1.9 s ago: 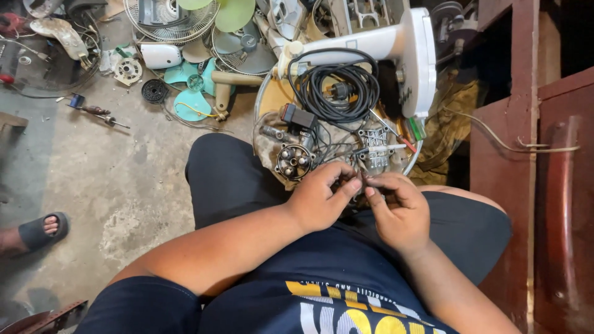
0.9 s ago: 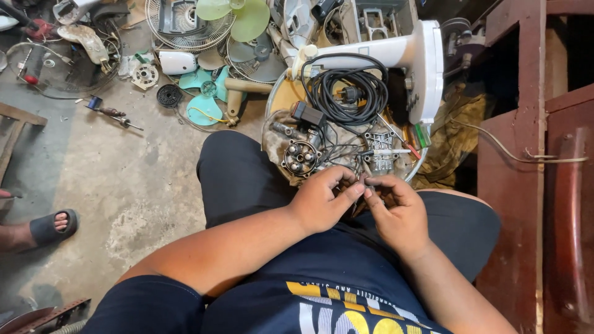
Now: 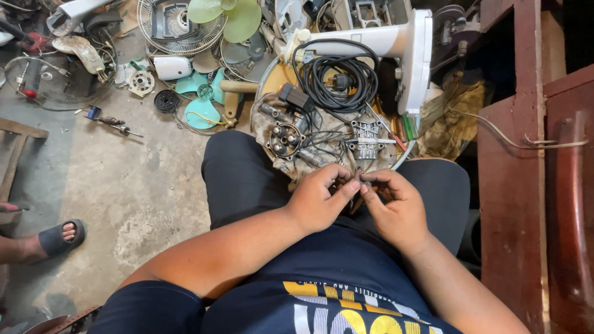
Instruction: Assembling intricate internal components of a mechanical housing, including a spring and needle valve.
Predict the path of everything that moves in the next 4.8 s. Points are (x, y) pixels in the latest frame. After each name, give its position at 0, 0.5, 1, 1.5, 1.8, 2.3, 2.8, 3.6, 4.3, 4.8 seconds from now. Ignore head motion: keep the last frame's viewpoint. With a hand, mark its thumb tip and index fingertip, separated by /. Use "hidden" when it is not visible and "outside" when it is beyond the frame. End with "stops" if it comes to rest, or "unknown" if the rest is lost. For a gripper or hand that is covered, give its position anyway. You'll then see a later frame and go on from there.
folded brown sandpaper strip: (359, 183) (357, 180) (358, 181) (360, 180) (364, 183) (367, 187) (375, 191) (366, 184) (366, 183) (349, 184)
left hand: (357, 181)/(351, 181) (354, 178)/(348, 173) (354, 179)/(348, 175) (358, 180)/(352, 177) (363, 184)/(353, 175) (364, 184)/(360, 174) (361, 182)/(364, 172) (357, 185)/(361, 184) (362, 185)/(365, 178) (359, 192)/(351, 187)
right hand: (363, 187)/(363, 177) (362, 181)/(360, 174) (361, 183)/(359, 176) (361, 184)/(359, 176) (369, 180)/(364, 176) (368, 184)/(367, 173) (377, 182)/(370, 167) (375, 189)/(365, 177) (368, 176)/(361, 172) (355, 188)/(347, 182)

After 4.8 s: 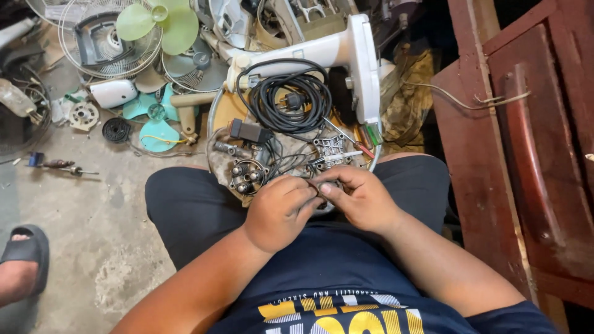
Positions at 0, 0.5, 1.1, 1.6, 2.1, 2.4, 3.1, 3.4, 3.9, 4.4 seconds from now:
folded brown sandpaper strip: (316, 186) (318, 179) (342, 187) (335, 184) (337, 186) (341, 192) (342, 191) (344, 193) (333, 193) (340, 189)
left hand: (326, 194)/(317, 190) (325, 192)/(320, 182) (331, 190)/(328, 189) (328, 189)/(328, 180) (327, 190)/(328, 182) (331, 191)/(328, 191) (329, 189)/(327, 192) (331, 192)/(330, 191) (331, 192)/(327, 182) (329, 191)/(331, 188)
right hand: (323, 190)/(315, 184) (320, 177)/(316, 178) (341, 171)/(336, 176) (337, 175)/(329, 169) (342, 177)/(325, 168) (344, 179)/(330, 178) (339, 183)/(334, 183) (342, 177)/(336, 178) (330, 183)/(330, 172) (338, 181)/(328, 177)

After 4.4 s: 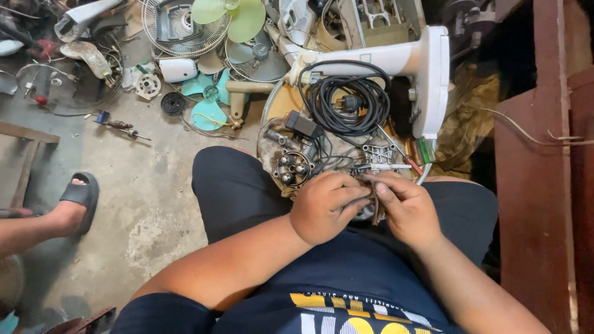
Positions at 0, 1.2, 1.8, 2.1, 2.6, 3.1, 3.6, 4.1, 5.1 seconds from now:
small round metal valve part: hidden (358, 185) (356, 190) (358, 190) (366, 193) (359, 189) (369, 193) (362, 194) (370, 201)
left hand: (367, 193)/(370, 190) (366, 198)/(362, 198) (369, 192)/(360, 199) (373, 194)/(363, 201) (375, 200)/(368, 201) (367, 191)/(362, 199) (370, 198)/(366, 198) (371, 199)/(363, 200) (373, 202)/(365, 208)
right hand: (375, 186)/(365, 181) (368, 191)/(366, 184) (369, 197)/(366, 190) (370, 190)/(364, 186) (380, 183)/(370, 177) (367, 188)/(362, 181) (384, 179)/(373, 174) (373, 188)/(367, 187) (379, 181)/(370, 182)

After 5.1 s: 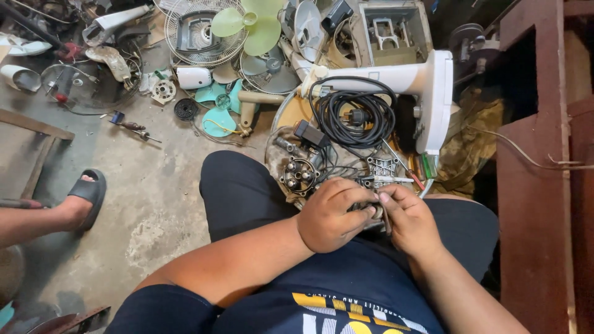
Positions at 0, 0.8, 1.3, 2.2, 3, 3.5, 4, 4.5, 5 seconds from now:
folded brown sandpaper strip: (384, 210) (381, 203) (376, 203) (375, 201) (378, 204) (376, 203) (382, 203) stops
small round metal valve part: (375, 208) (373, 202) (369, 198) (369, 193) (370, 197) (368, 194) (374, 197) (378, 205) (373, 193)
left hand: (379, 209)/(370, 214) (373, 206)/(371, 204) (373, 207)/(371, 203) (371, 205)/(372, 200) (372, 206)/(371, 200) (368, 208)/(369, 199) (370, 213)/(371, 204) (373, 214)/(371, 205) (371, 208)/(369, 199)

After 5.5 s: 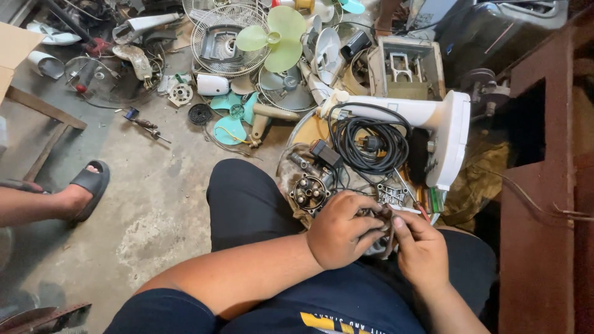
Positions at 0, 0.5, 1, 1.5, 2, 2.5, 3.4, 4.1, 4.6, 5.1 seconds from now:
folded brown sandpaper strip: (391, 230) (393, 229) (397, 225) (404, 216) (397, 220) (405, 216) (397, 225) (403, 233) (404, 227) (401, 226)
left hand: (380, 233)/(380, 223) (383, 235)/(383, 227) (387, 232)/(382, 228) (388, 215)/(385, 204) (387, 215)/(386, 206) (390, 223)/(384, 212) (383, 233)/(386, 217) (386, 217)/(394, 217) (388, 231)/(389, 206) (389, 230)/(392, 213)
right hand: (397, 223)/(389, 213) (397, 220)/(388, 222) (405, 210)/(393, 218) (407, 212)/(404, 202) (397, 215)/(397, 209) (418, 223)/(413, 210) (398, 230)/(397, 220) (399, 228)/(407, 224) (400, 226)/(420, 233) (399, 226)/(417, 232)

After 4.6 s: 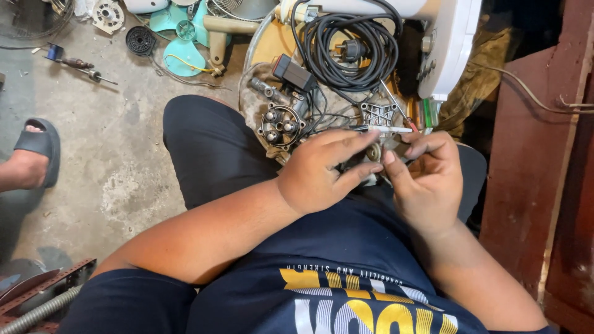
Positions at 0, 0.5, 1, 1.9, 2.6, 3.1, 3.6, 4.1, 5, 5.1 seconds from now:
folded brown sandpaper strip: (394, 152) (390, 152) (390, 153) (388, 155) (389, 151) (387, 153) (383, 150) (377, 151) (378, 156) (378, 157)
small round metal valve part: (373, 152) (372, 158) (375, 162) (374, 163) (368, 160) (364, 157) (357, 142) (369, 145) (367, 157) (367, 161)
left hand: (375, 163)/(376, 132) (376, 161)/(379, 141) (377, 164)/(377, 148) (379, 168)/(372, 147) (376, 176)/(376, 144) (371, 165)/(366, 142) (357, 151)/(358, 143) (365, 157)/(368, 150) (362, 169)/(365, 145) (363, 174)/(371, 150)
right hand: (388, 152)/(412, 156) (388, 152)/(409, 156) (387, 152)/(404, 156) (389, 152)/(406, 147) (390, 154)/(401, 140) (388, 158)/(397, 138) (393, 156)/(394, 134) (383, 157)/(381, 147) (383, 151)/(372, 150) (383, 148)/(371, 153)

